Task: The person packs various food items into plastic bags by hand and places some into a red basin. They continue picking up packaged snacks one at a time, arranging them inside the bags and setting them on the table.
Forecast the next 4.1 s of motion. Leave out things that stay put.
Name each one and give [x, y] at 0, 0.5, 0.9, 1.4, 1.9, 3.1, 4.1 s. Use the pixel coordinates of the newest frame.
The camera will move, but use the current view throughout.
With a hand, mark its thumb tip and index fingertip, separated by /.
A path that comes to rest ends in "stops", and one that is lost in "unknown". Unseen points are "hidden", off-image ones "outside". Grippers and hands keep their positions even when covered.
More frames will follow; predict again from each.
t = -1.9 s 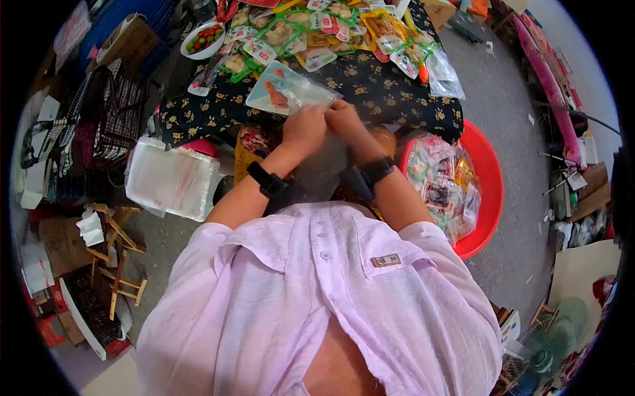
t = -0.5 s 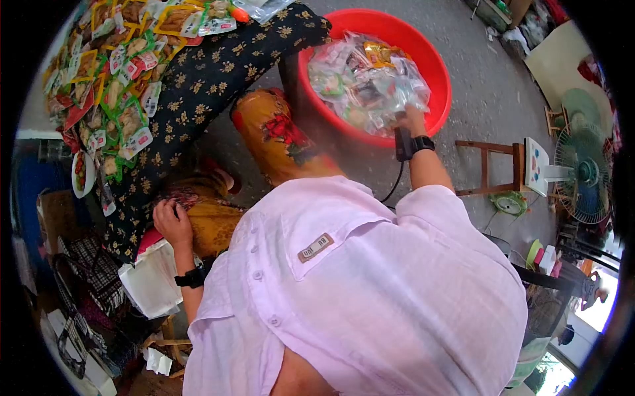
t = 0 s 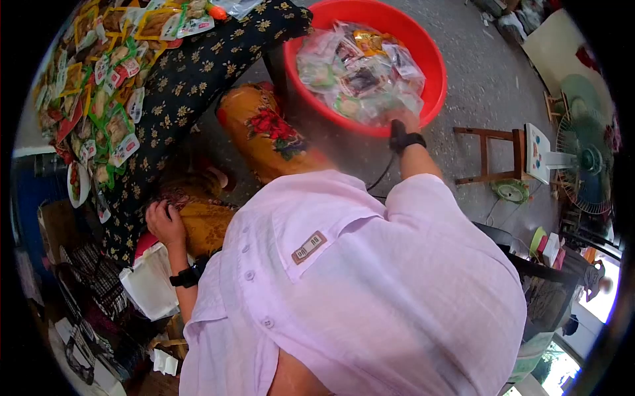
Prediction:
clear plastic zip bag: hidden hidden hidden [152, 290] [147, 292] [138, 225] [108, 213]
left hand: [169, 207]/[164, 202] [160, 222]/[157, 221] [157, 275]/[147, 278] [159, 283]/[158, 285] [145, 295]/[148, 295] [152, 229]/[150, 228] [118, 197]/[112, 190]
right hand: [399, 110]/[396, 110] [305, 82]/[303, 80] [223, 115]/[217, 106] [215, 126]/[210, 119] [209, 131]/[203, 125] [157, 212]/[162, 210] [113, 136]/[108, 130]

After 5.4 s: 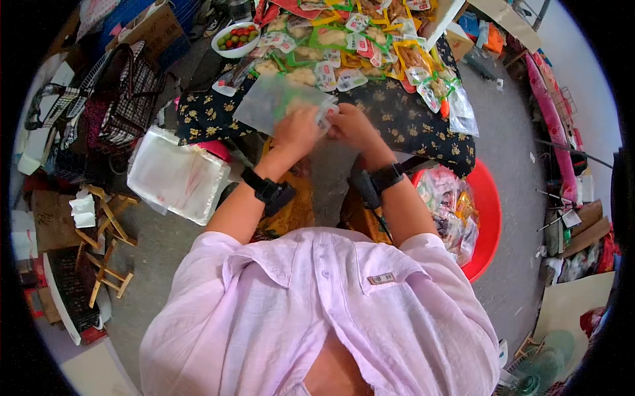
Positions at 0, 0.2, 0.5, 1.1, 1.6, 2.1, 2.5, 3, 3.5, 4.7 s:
clear plastic zip bag: [280, 105] [273, 103] [272, 103] [273, 105] [289, 108] [295, 106] [296, 108] [298, 109] [305, 121] [442, 233]
green snack packet: [304, 105] [283, 97] [277, 97] [272, 99] [289, 101] [289, 99] [289, 99] [288, 103] [298, 117] [433, 235]
green snack packet: [310, 76] [310, 76] [310, 76] [346, 80] [358, 117] [323, 111] [306, 116] [297, 111] [306, 125] [434, 238]
left hand: [313, 120]/[314, 108] [307, 115]/[308, 103] [301, 118]/[301, 104] [305, 112]/[305, 104] [325, 109]/[322, 100] [342, 118]/[340, 113] [336, 127]/[336, 118] [326, 143]/[328, 127] [330, 162]/[336, 149] [296, 171]/[297, 159]
right hand: [328, 116]/[327, 120] [313, 102]/[311, 103] [336, 75]/[339, 73] [361, 80]/[362, 77] [379, 116]/[378, 112] [336, 114]/[331, 115] [331, 125]/[328, 121] [336, 146]/[331, 137] [325, 131]/[321, 133] [457, 229]/[458, 228]

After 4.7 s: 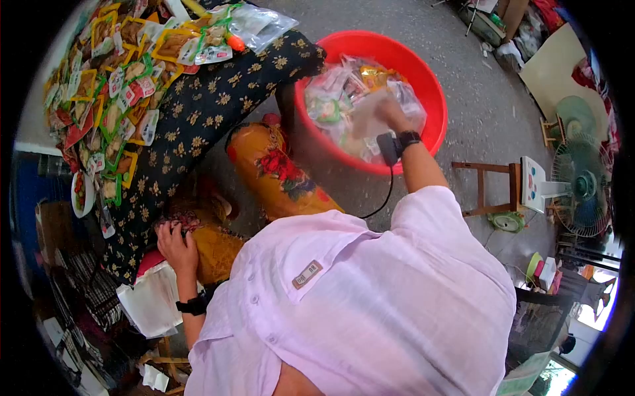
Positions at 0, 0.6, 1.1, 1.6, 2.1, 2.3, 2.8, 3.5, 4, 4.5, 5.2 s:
clear plastic zip bag: [369, 124] [367, 142] hidden hidden hidden hidden hidden hidden hidden hidden hidden
clear plastic zip bag: hidden hidden hidden hidden hidden [152, 308] [143, 319] [158, 241] [159, 246] [159, 241] [119, 233]
left hand: [185, 234]/[177, 226] [185, 231]/[176, 224] [166, 266]/[158, 264] [166, 313]/[159, 319] [158, 301]/[156, 304] [158, 305]/[158, 307] [137, 313]/[138, 313] [183, 238]/[186, 238] [187, 238]/[188, 240] [175, 241]/[175, 240] [134, 224]/[129, 217]
right hand: [377, 109]/[377, 108] [425, 94]/[423, 95] [312, 96]/[309, 94] [236, 165]/[231, 160] [241, 163]/[235, 157] [242, 162]/[235, 158] [232, 160]/[226, 154] [177, 228]/[183, 231] [176, 233]/[182, 237] [176, 225]/[179, 228] [143, 202]/[146, 196]

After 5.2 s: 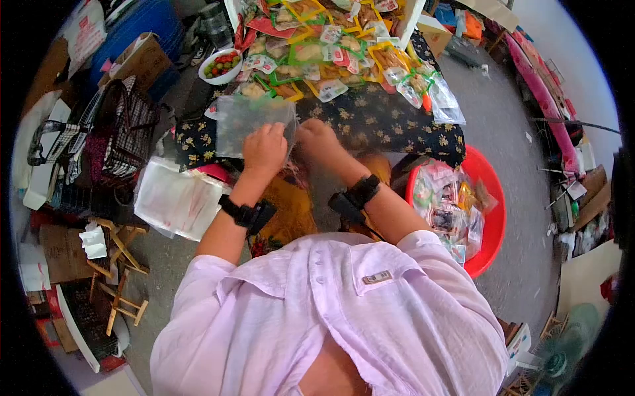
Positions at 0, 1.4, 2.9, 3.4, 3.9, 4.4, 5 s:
clear plastic zip bag: [254, 126] [261, 120] stops
yellow snack packet: [325, 88] [347, 110] [270, 113] stops
yellow snack packet: hidden hidden [332, 74] [335, 77] [355, 108] [362, 98] [340, 113]
left hand: [280, 135]/[280, 127] [297, 125]/[293, 122] [294, 126]/[292, 121] [298, 127]/[294, 120] [297, 125]/[295, 119] [310, 120]/[302, 111] [320, 119]/[326, 117]
right hand: [300, 131]/[302, 129] [365, 127]/[370, 119] [312, 111]/[310, 111] [331, 78]/[328, 80] [364, 128]/[363, 124] [364, 128]/[361, 126] [373, 117]/[366, 112]

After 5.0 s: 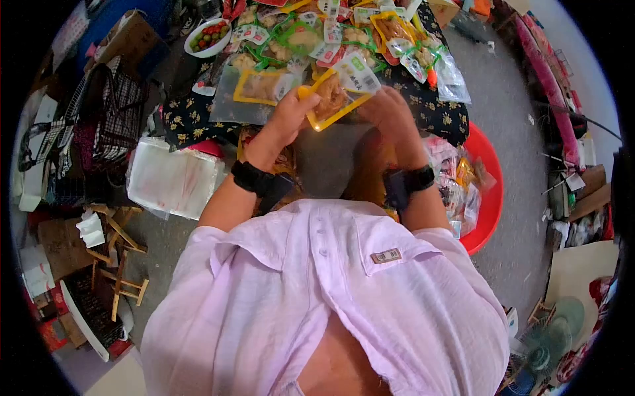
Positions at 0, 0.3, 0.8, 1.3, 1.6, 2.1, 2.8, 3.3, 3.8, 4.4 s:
yellow snack packet: [339, 90] [346, 122] [342, 100] [305, 98] [281, 102] [260, 101] [254, 102] stops
yellow snack packet: hidden hidden hidden hidden hidden [324, 71] [324, 71] [331, 62] [345, 90] [336, 85]
left hand: [317, 95]/[323, 92] [326, 118]/[328, 113] [294, 107]/[288, 104] [302, 100]/[298, 98] [299, 108]/[294, 106] [293, 108]/[290, 108] stops
right hand: [375, 95]/[368, 88] [367, 109]/[362, 103] [362, 101]/[360, 96] [321, 105]/[319, 96] [318, 115]/[314, 105] [298, 117]/[296, 107] [340, 87]/[339, 84] [339, 74]/[338, 68] [385, 108]/[389, 100] [349, 94]/[349, 89]

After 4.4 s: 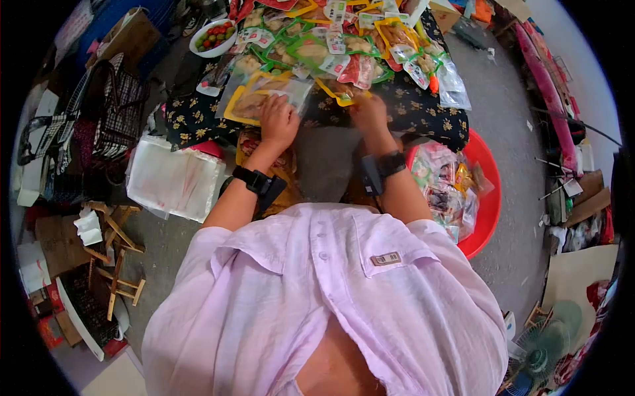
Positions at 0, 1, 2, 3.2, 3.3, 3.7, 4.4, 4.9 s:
clear plastic zip bag: [263, 99] [262, 99] [267, 103] [338, 171] [348, 172] [450, 175] [465, 217] hidden
yellow snack packet: [275, 89] [272, 90] [271, 95] [336, 172] [346, 173] [448, 183] [463, 221] hidden
yellow snack packet: [259, 106] [258, 106] [257, 110] [330, 173] [341, 174] [439, 181] [459, 223] hidden
yellow snack packet: [340, 89] [321, 108] [274, 99] [339, 171] [348, 173] [448, 187] [463, 224] hidden
left hand: [293, 111]/[291, 111] [292, 108]/[289, 105] [300, 127]/[297, 117] [330, 146]/[342, 144] [342, 149]/[354, 146] [329, 138]/[334, 129] [295, 154]/[295, 149] [265, 140]/[266, 136]
right hand: [353, 99]/[353, 94] [343, 108]/[336, 105] [311, 110]/[307, 103] [353, 161]/[353, 153] [361, 166]/[361, 160] [467, 180]/[466, 179] [476, 219]/[475, 219] [426, 188]/[426, 188]

